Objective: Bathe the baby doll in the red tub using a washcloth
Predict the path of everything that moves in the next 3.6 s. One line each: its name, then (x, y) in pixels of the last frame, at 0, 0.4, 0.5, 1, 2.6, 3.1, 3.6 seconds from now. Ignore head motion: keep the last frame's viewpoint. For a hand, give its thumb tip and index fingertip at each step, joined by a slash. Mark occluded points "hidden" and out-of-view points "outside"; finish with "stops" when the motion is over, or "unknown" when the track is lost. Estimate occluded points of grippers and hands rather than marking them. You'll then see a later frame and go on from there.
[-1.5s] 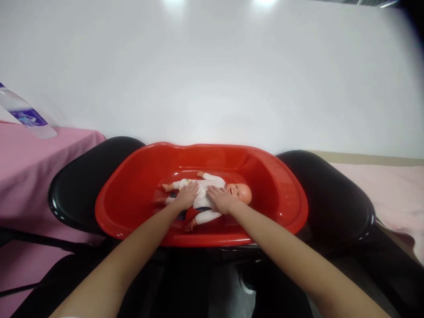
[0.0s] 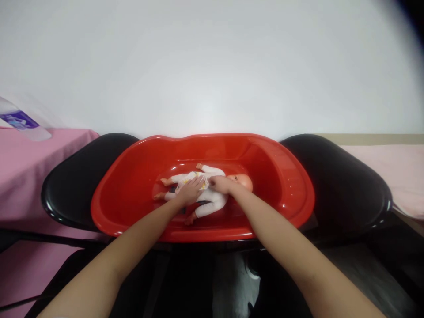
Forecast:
white patterned washcloth: (202, 184) (198, 182) (195, 182) (200, 186) (194, 194) (189, 211) (187, 211)
left hand: (203, 191)/(204, 180) (193, 172)/(196, 169) (192, 169)/(195, 169) (200, 174)/(203, 167) unknown
right hand: (212, 186)/(209, 186) (207, 189)/(201, 171) (205, 194)/(196, 178) (205, 197)/(198, 188) (202, 201)/(200, 201) (202, 195)/(197, 192) (204, 200)/(198, 197)

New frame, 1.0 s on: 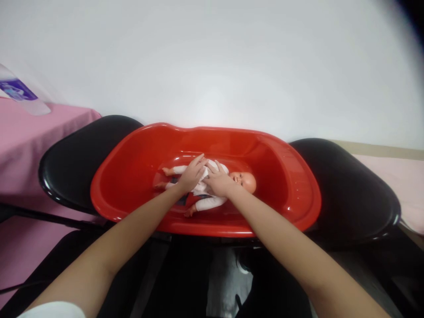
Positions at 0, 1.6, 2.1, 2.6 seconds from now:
white patterned washcloth: (203, 179) (196, 187) (190, 203) (188, 204)
right hand: (208, 191)/(201, 181) (204, 194)/(201, 195) (205, 189)/(199, 186) (206, 194)/(200, 191)

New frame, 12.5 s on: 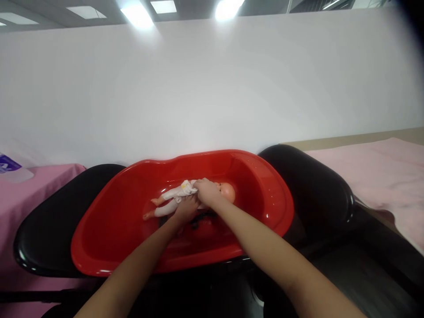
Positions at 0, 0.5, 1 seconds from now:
white patterned washcloth: (187, 188) (180, 180) (195, 207)
baby doll with white body: (191, 198) (190, 192) (189, 188)
left hand: (201, 204)/(206, 194) (190, 186)/(193, 181) (189, 188)/(188, 184)
right hand: (197, 191)/(193, 190) (194, 191)/(190, 191) (202, 201)/(201, 202)

